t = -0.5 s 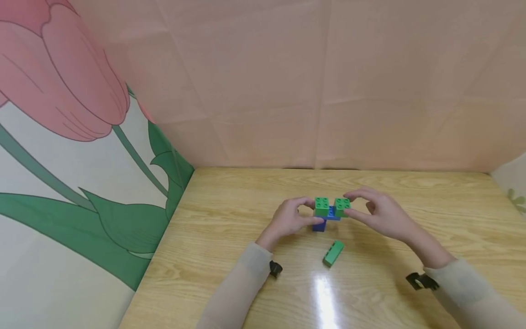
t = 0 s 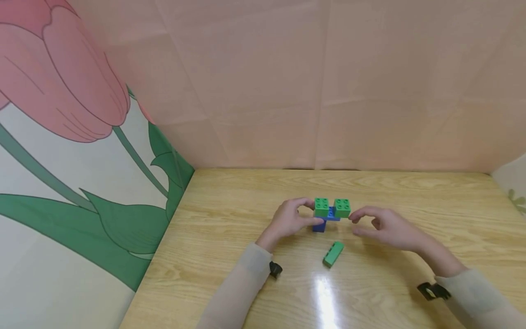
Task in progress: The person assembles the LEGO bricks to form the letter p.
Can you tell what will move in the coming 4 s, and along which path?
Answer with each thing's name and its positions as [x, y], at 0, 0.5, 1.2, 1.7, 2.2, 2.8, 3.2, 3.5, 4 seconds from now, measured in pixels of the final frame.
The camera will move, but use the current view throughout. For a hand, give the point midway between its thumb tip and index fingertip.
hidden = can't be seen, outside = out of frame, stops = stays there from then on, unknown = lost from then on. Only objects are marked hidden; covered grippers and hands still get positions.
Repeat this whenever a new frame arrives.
long green 2x4 LEGO brick: [333, 254] [333, 254] [333, 254] [337, 260] [339, 262] [339, 261] [341, 258] [342, 254] [337, 229]
right hand: [361, 225] [350, 241] [346, 251] [354, 260] [357, 264] [350, 264] [352, 261] [352, 258] [348, 234]

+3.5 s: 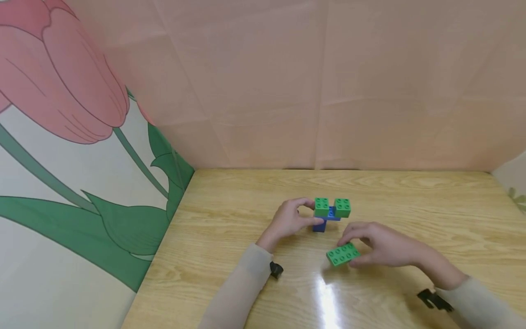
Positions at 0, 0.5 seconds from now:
long green 2x4 LEGO brick: [343, 254] [338, 229]
right hand: [354, 258] [350, 233]

